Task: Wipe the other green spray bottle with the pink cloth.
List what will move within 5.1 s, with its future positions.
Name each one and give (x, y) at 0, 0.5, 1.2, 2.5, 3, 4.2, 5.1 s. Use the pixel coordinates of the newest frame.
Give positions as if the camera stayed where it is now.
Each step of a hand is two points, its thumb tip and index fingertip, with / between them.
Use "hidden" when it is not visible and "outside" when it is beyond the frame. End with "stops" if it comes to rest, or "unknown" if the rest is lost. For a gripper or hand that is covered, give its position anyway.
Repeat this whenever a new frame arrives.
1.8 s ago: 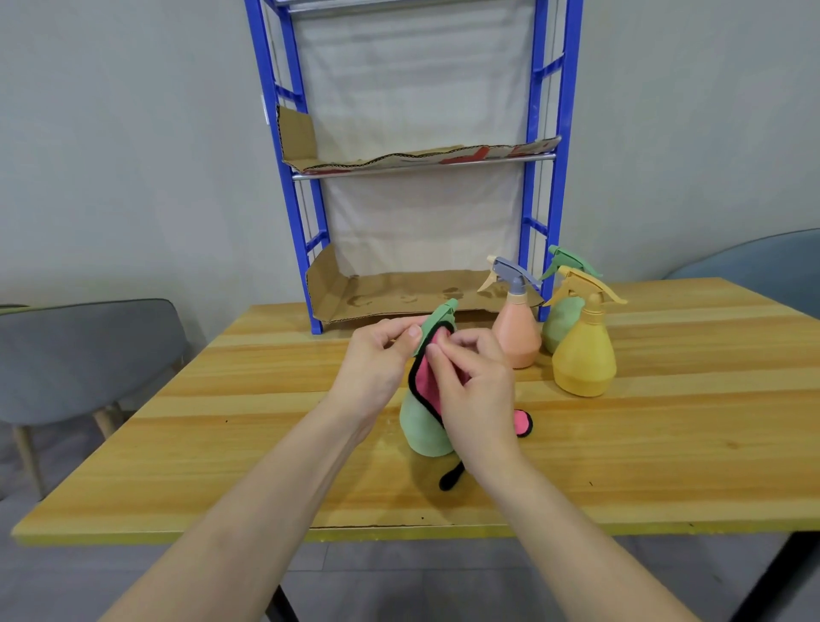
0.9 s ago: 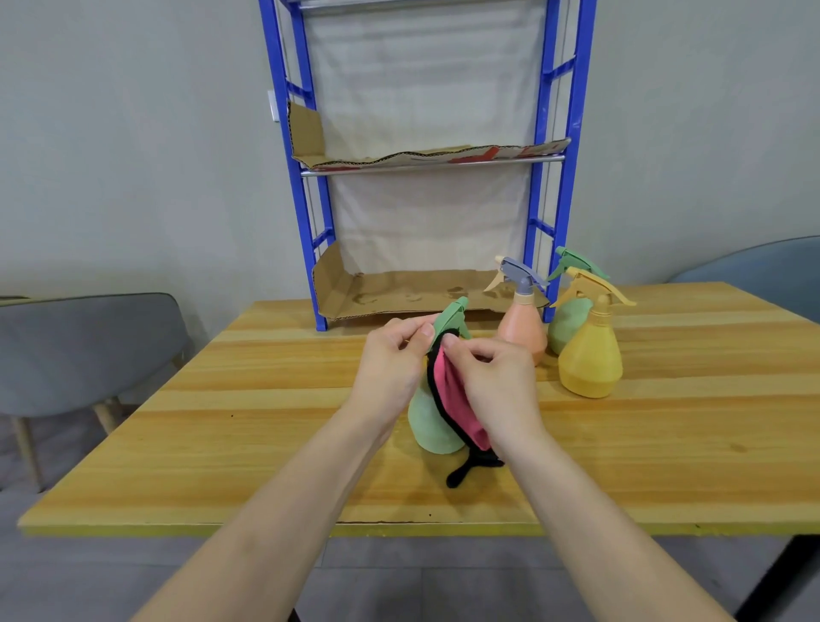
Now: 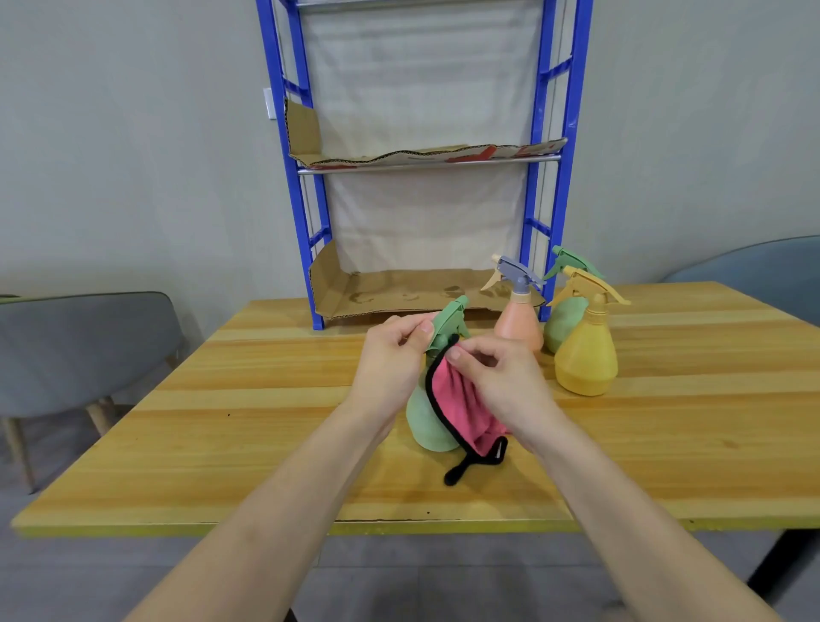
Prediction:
green spray bottle: (422, 404) (421, 403) (420, 402) (439, 395) (443, 394) (439, 393) (436, 392)
pink cloth with black trim: (464, 408) (462, 409) (458, 408) (490, 403) (494, 401) (487, 413) (462, 423)
left hand: (425, 324)/(447, 311) (426, 321)/(447, 310) (421, 320)/(443, 311) (430, 317)/(442, 310) (441, 315)/(453, 306) (435, 317)/(445, 324) (424, 358)/(426, 347)
right hand: (449, 351)/(443, 361) (449, 353)/(450, 362) (448, 355)/(447, 371) (479, 330)/(491, 369) (488, 343)/(491, 366) (490, 375)/(483, 380) (453, 402)/(454, 362)

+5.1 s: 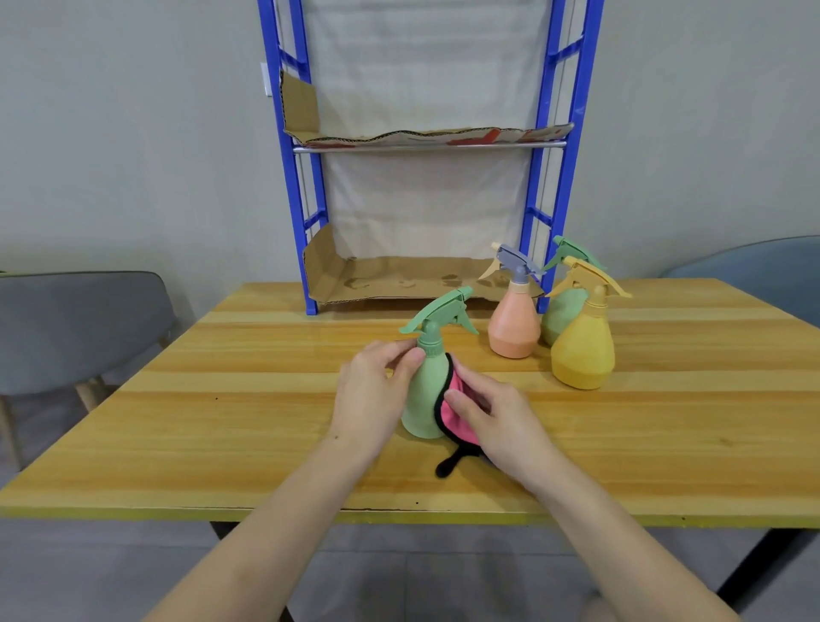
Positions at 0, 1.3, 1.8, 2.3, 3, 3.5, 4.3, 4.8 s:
left hand: (417, 346)/(420, 334) (429, 356)/(423, 343) (429, 352)/(421, 340) (430, 355)/(422, 341) (423, 356)/(422, 333) (430, 360)/(427, 344) (410, 372)/(401, 345) (410, 376)/(407, 345)
right hand: (446, 391)/(448, 351) (449, 400)/(455, 354) (447, 393)/(453, 348) (452, 391)/(456, 357) (447, 391)/(438, 355) (442, 385)/(435, 342) (433, 383)/(424, 348) (441, 366)/(437, 395)

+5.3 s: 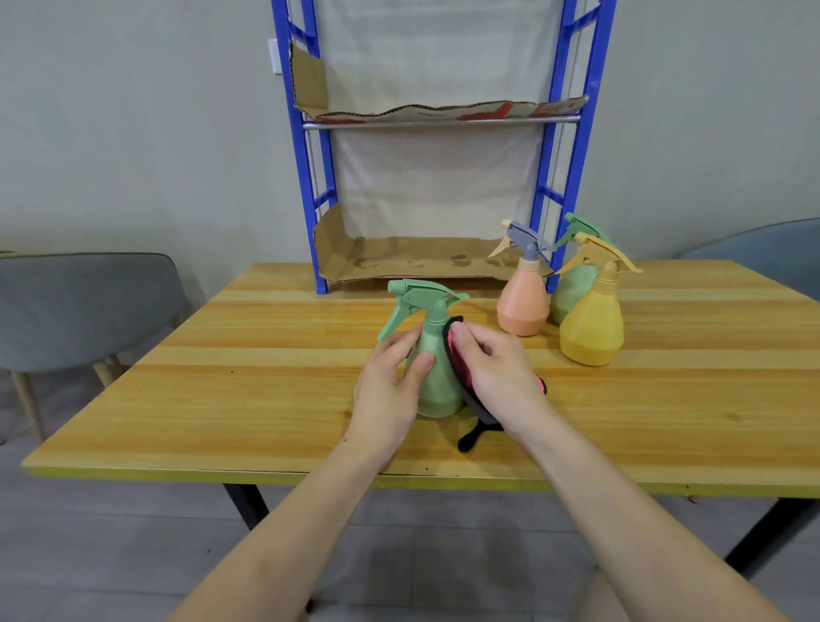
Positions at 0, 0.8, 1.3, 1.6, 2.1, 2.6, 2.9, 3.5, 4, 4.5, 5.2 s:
pink cloth with black trim: (464, 378) (462, 373) (467, 391) (471, 397) (462, 387) (457, 372) (473, 394) (472, 393) (475, 389) (478, 376) (484, 368)
left hand: (430, 349)/(424, 321) (426, 353)/(420, 324) (425, 354)/(426, 327) (420, 350)/(418, 321) (425, 344)/(420, 320) (438, 338)/(431, 322) (431, 335)/(427, 318) (441, 331)/(429, 313) (445, 327)/(432, 311) (439, 316)/(437, 312) (410, 315)/(430, 320)
right hand: (455, 323)/(436, 343) (451, 304)/(434, 334) (449, 357)/(444, 326) (456, 383)/(457, 338) (445, 369)/(451, 321) (436, 358)/(446, 309) (448, 389)/(460, 339) (449, 387)/(467, 338) (450, 384)/(465, 344) (446, 375)/(456, 335) (448, 358)/(446, 317)

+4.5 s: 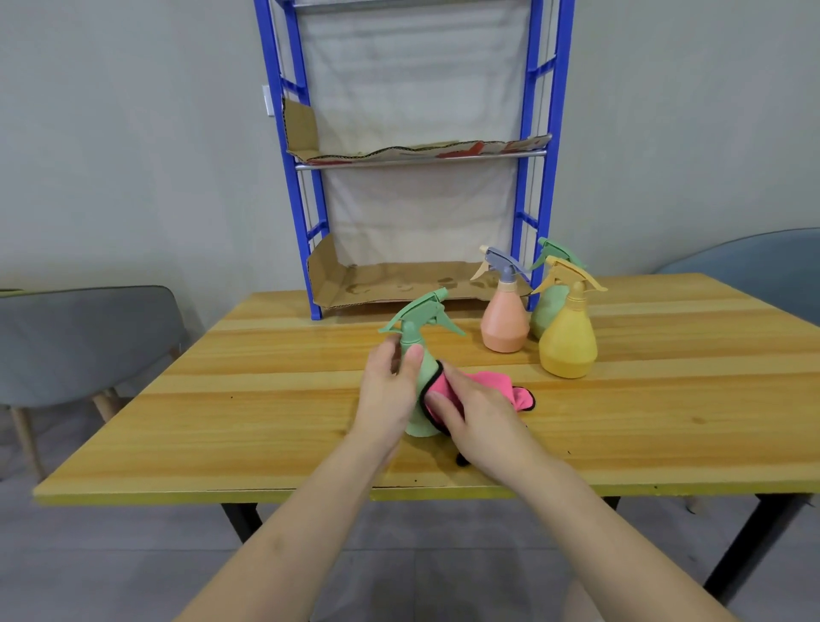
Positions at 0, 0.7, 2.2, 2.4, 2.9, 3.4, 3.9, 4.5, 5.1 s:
green spray bottle: (422, 375) (414, 371) (434, 342) (430, 336) (434, 330) (430, 320) (446, 322) stops
pink cloth with black trim: (461, 391) (464, 383) (468, 367) (458, 367) (472, 394) (456, 358) (463, 358) (467, 411) (473, 403)
left hand: (422, 338)/(421, 334) (396, 338)/(415, 341) (398, 300)/(430, 298) (403, 303)/(434, 304) (393, 270)/(416, 283) (401, 269)/(398, 274) (430, 266)/(428, 272) (427, 273)/(439, 282) (431, 255)/(448, 281)
right hand: (431, 392)/(440, 354) (431, 376)/(429, 338) (444, 368)/(448, 335) (444, 369)/(453, 322) (475, 335)/(458, 327) (442, 360)/(459, 301) (447, 360)/(463, 311) (480, 347)/(471, 328) (476, 329)/(452, 316)

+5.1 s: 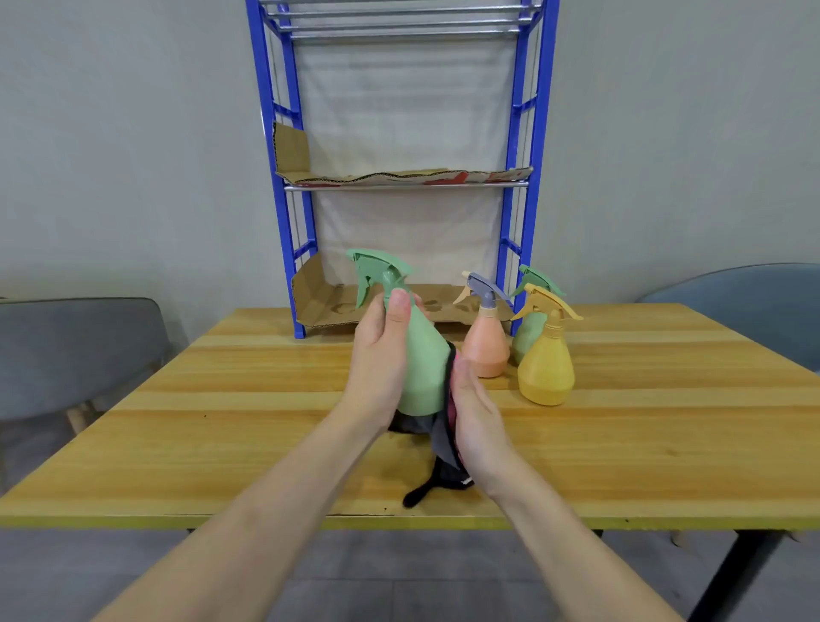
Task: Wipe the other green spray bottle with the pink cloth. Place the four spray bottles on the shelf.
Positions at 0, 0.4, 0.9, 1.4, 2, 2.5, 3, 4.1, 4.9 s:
green spray bottle: (420, 353) (414, 348) (425, 352) (416, 337) (418, 333) (461, 344) (490, 367) (482, 366) (482, 366)
pink cloth with black trim: (443, 430) (440, 382) (451, 389) (441, 423) (438, 432) (554, 409) (567, 411) (249, 377) (242, 445)
left hand: (404, 282)/(423, 307) (388, 288)/(419, 310) (390, 292)/(412, 311) (379, 278)/(399, 286) (395, 287)/(393, 292) (464, 311)/(451, 301) (504, 339)/(479, 327) (185, 334)/(194, 331) (174, 441)/(175, 453)
right hand: (447, 356)/(428, 340) (430, 372)/(439, 331) (446, 367)/(451, 333) (448, 339)/(444, 320) (461, 373)/(464, 400) (556, 320)/(552, 306) (564, 331)/(561, 314) (237, 272)/(234, 271) (270, 424)/(249, 438)

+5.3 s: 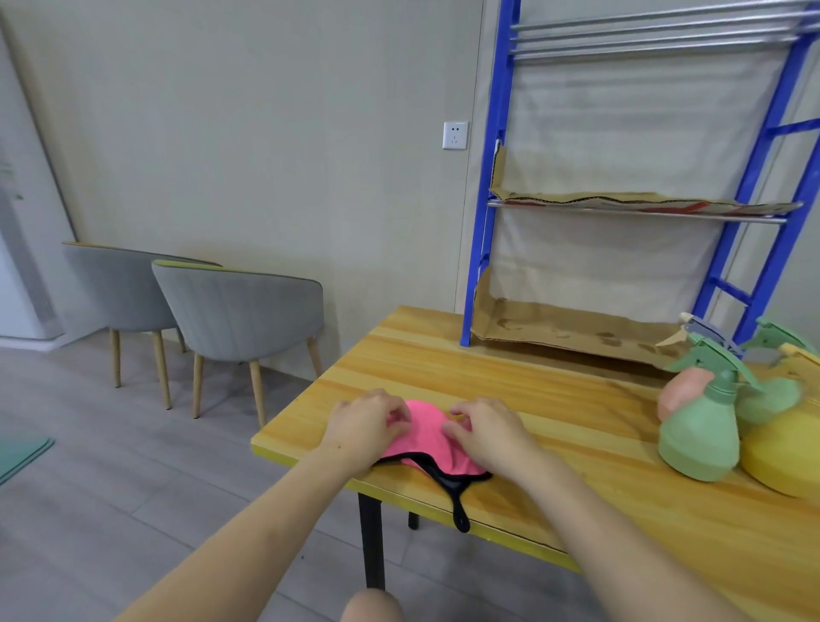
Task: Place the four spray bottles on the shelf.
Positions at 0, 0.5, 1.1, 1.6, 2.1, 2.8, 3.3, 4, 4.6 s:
green spray bottle: (702, 427) (702, 427) (702, 427) (702, 427) (702, 427) (702, 427) (714, 423) (558, 399) (540, 356)
pink cloth with black trim: (429, 442) (429, 444) (425, 417) (387, 430) (400, 442) (371, 443) stops
yellow spray bottle: (788, 437) (788, 437) (788, 437) (788, 437) (788, 437) (788, 437) (805, 436) (639, 409) (597, 368)
left hand: (411, 419)/(411, 420) (396, 427)/(388, 437) (398, 393)/(404, 395) (362, 437)/(366, 428) (382, 451)/(383, 445) (692, 422)/(685, 406) (744, 415)/(694, 388) (560, 388)/(543, 358) (551, 338)/(531, 323)
right hand: (442, 420)/(448, 407) (419, 396)/(419, 406) (445, 379)/(438, 374) (408, 435)/(402, 431) (425, 455)/(419, 451) (764, 468)/(752, 463) outside (626, 404)/(655, 391) (587, 350)/(604, 342)

